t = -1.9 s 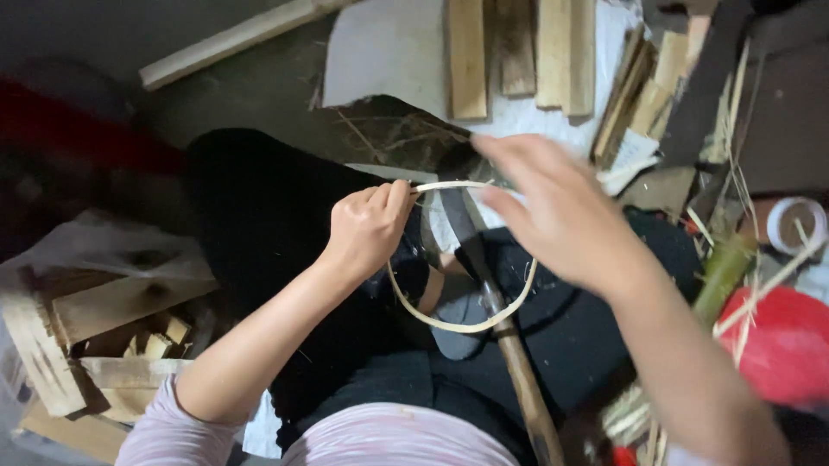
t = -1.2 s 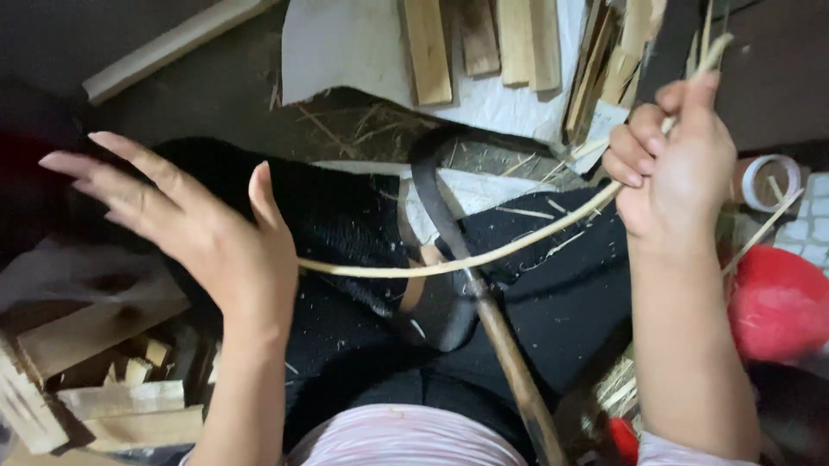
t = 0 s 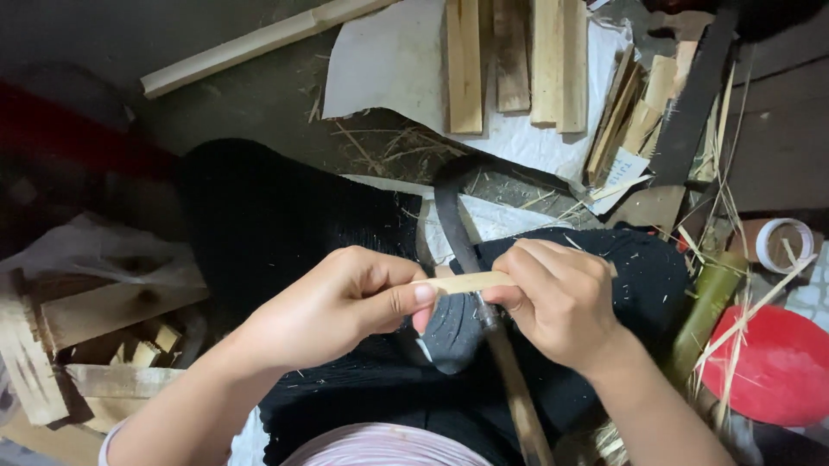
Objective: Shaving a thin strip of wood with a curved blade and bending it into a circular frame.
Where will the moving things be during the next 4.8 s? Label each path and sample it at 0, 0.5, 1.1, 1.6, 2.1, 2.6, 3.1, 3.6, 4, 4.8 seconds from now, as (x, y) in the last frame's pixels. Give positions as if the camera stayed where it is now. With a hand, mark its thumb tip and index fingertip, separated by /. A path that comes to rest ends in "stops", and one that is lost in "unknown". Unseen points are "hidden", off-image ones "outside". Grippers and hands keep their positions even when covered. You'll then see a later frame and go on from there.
thin pale wood strip: (440, 285) (408, 244) (353, 197) (353, 218) (358, 218) (407, 273) (423, 311) (423, 344) (415, 338) (357, 323)
curved sickle with wooden handle: (487, 311) (487, 311) (496, 296) (494, 297) (570, 294) (449, 347) (426, 415) (410, 441) (406, 442) (503, 366)
left hand: (433, 290)/(419, 338) (407, 255)/(422, 274) (328, 200)/(357, 215) (352, 216)/(379, 218) (353, 222)/(371, 245) (396, 291)/(409, 305) (371, 348)/(388, 344) (352, 391)/(370, 377) (328, 387)/(361, 366) (327, 353)/(338, 347)
right hand: (475, 281)/(506, 280) (493, 281)/(535, 177) (459, 222)/(487, 206) (443, 219)/(472, 201) (603, 233)/(532, 202) (441, 364)/(425, 322) (397, 392)/(407, 346) (379, 428)/(397, 385) (372, 442)/(394, 404) (486, 371)/(486, 355)

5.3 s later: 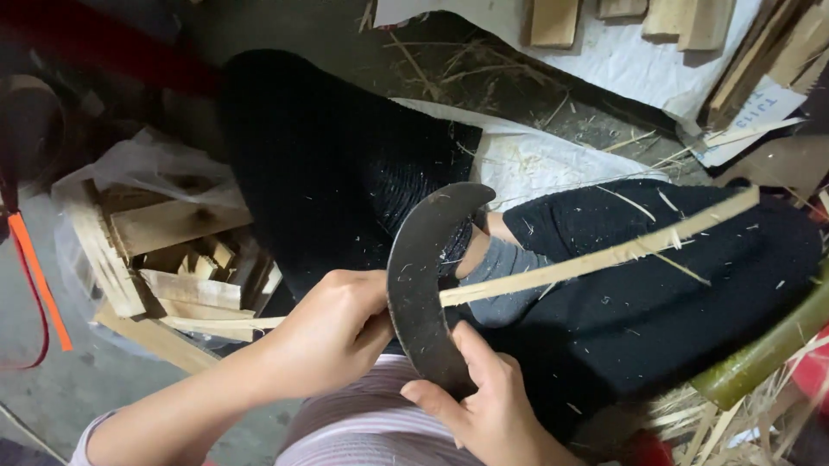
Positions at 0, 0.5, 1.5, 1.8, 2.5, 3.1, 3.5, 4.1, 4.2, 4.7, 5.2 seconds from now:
thin pale wood strip: (460, 295) (467, 315) (460, 296) (461, 315) (483, 277) (405, 283) (442, 242) (441, 212) (425, 201) (445, 166) (515, 211)
curved sickle with wooden handle: (453, 378) (441, 380) (453, 382) (440, 392) (476, 374) (623, 353) (573, 350) (602, 353) (601, 346) (538, 292) (546, 265)
left hand: (385, 331)/(402, 323) (371, 352)/(395, 338) (383, 337)/(418, 323) (369, 360)/(398, 345) (406, 311)/(435, 311) (365, 308)/(388, 293) (423, 272)/(423, 254) (423, 238)/(427, 219) (406, 220)/(423, 212) (397, 201)/(424, 205) (459, 236)/(474, 219)
right hand: (405, 390)/(423, 352) (405, 394)/(429, 357) (420, 391)/(427, 336) (404, 403)/(426, 364) (448, 389)/(460, 333) (613, 364)/(602, 362) (556, 367)/(551, 339) (588, 368)/(585, 374) (583, 357)/(584, 364) (513, 222)/(517, 242) (516, 182)/(552, 71)

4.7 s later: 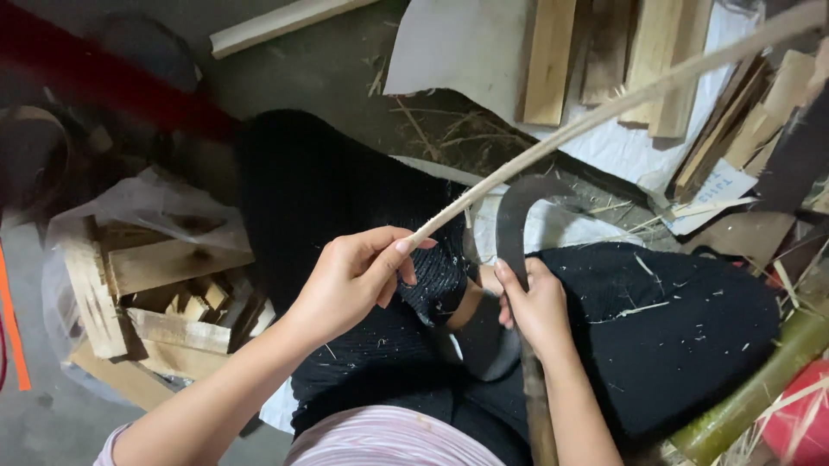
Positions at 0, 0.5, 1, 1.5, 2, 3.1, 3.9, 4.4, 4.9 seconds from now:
thin pale wood strip: (447, 215) (507, 254) (491, 208) (311, 42) (403, 168) (503, 393) (484, 387) stops
curved sickle with wooden handle: (525, 330) (533, 299) stops
left hand: (405, 244)/(427, 247) (460, 275)/(472, 261) (464, 239)/(475, 226) (274, 25)/(286, 22) (329, 142)/(366, 110) (420, 176)/(446, 145) (476, 247)/(509, 231) (508, 252)/(511, 244) (505, 255)/(504, 246)
right hand: (500, 265)/(504, 284) (508, 230)/(535, 144) (791, 280)/outside (661, 240)/(626, 224) (694, 272)/(688, 271) (649, 239)/(602, 262) (555, 246)/(518, 265) (521, 254)/(534, 305) (517, 261)/(526, 266)

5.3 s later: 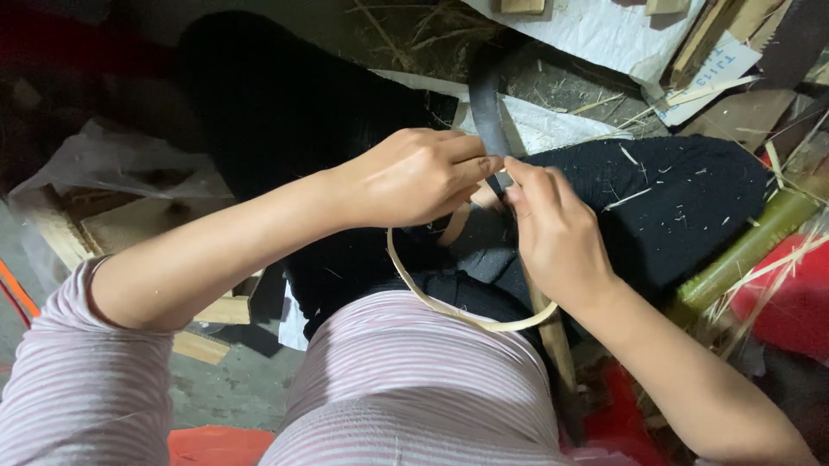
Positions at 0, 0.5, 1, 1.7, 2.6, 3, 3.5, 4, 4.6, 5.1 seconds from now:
thin pale wood strip: (471, 321) (471, 320) (473, 318) (489, 316) (482, 317) (477, 317) (480, 319) (460, 315) (285, 209) (277, 222)
left hand: (481, 182)/(488, 168) (478, 183)/(484, 165) (478, 182)/(485, 180) (449, 274)/(456, 250) (440, 254)/(431, 200) (408, 242)/(445, 165) (428, 230)/(449, 158) (446, 127)/(472, 103) outside outside
right hand: (511, 188)/(504, 163) (494, 198)/(506, 149) (498, 185)/(502, 176) (560, 168)/(561, 171) (557, 170)/(561, 174) (550, 173)/(550, 176) (556, 167)/(556, 166) (608, 154)/(623, 125) (666, 130)/(643, 98) (683, 140)/(592, 107)

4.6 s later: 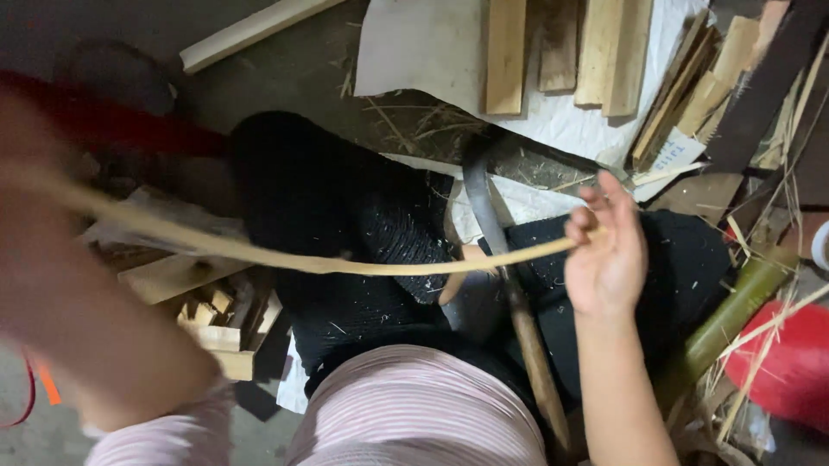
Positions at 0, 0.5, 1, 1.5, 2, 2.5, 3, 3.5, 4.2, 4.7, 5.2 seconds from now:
thin pale wood strip: (311, 264) (300, 276) (437, 254) (462, 252) (418, 209) (440, 213) (458, 227) (402, 130) (409, 139) (403, 189) (378, 190)
curved sickle with wooden handle: (509, 278) (509, 278) (509, 278) (509, 278) (509, 278) (509, 278) (509, 278) (509, 278) (506, 268) (500, 268) (521, 295)
left hand: outside outside (158, 116)/(175, 110) (170, 153)/(229, 84) (467, 220)/(466, 213) (473, 216)/(470, 208) (439, 210)/(450, 214) (415, 162)/(420, 151) (387, 152)/(421, 164) (391, 199)/(416, 206) (370, 200)/(397, 197)
right hand: (625, 201)/(604, 176) (637, 210)/(565, 183) (672, 230)/(636, 266) (717, 237)/(681, 261) (683, 218)/(645, 198) (568, 223)/(527, 218) (596, 232)/(563, 230) (500, 247)/(495, 210) (482, 231)/(507, 210) (485, 213)/(482, 223) (550, 278)/(492, 275)

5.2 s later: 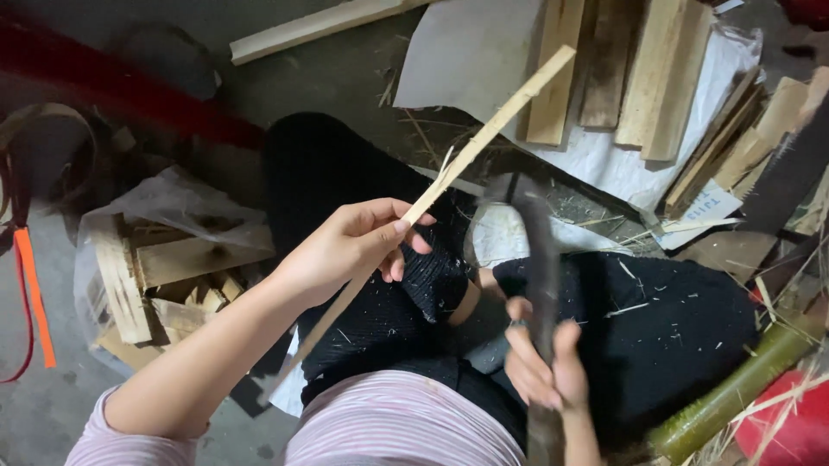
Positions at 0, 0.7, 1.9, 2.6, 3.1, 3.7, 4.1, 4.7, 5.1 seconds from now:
thin pale wood strip: (414, 214) (489, 269) (499, 299) (483, 272) (506, 297) (493, 251) (484, 268) (500, 267) (499, 269)
curved sickle with wooden handle: (543, 337) (490, 343) (455, 384) (459, 383) (445, 381) (462, 379) (460, 374) stops
left hand: (405, 223)/(432, 222) (450, 292)/(480, 286) (402, 326)/(407, 328) (396, 309)/(421, 305) (397, 320)/(396, 325) (419, 274)/(439, 275) (419, 297)/(431, 299) (419, 299)/(430, 299) (407, 314)/(415, 314)
right hand: (576, 324)/(515, 310) (486, 353)/(466, 349) (426, 396)/(442, 370) (442, 386)/(435, 383) (429, 388)/(423, 375) (455, 385)/(438, 373) (445, 375)/(433, 370) (445, 375)/(433, 368) (437, 376)/(429, 370)

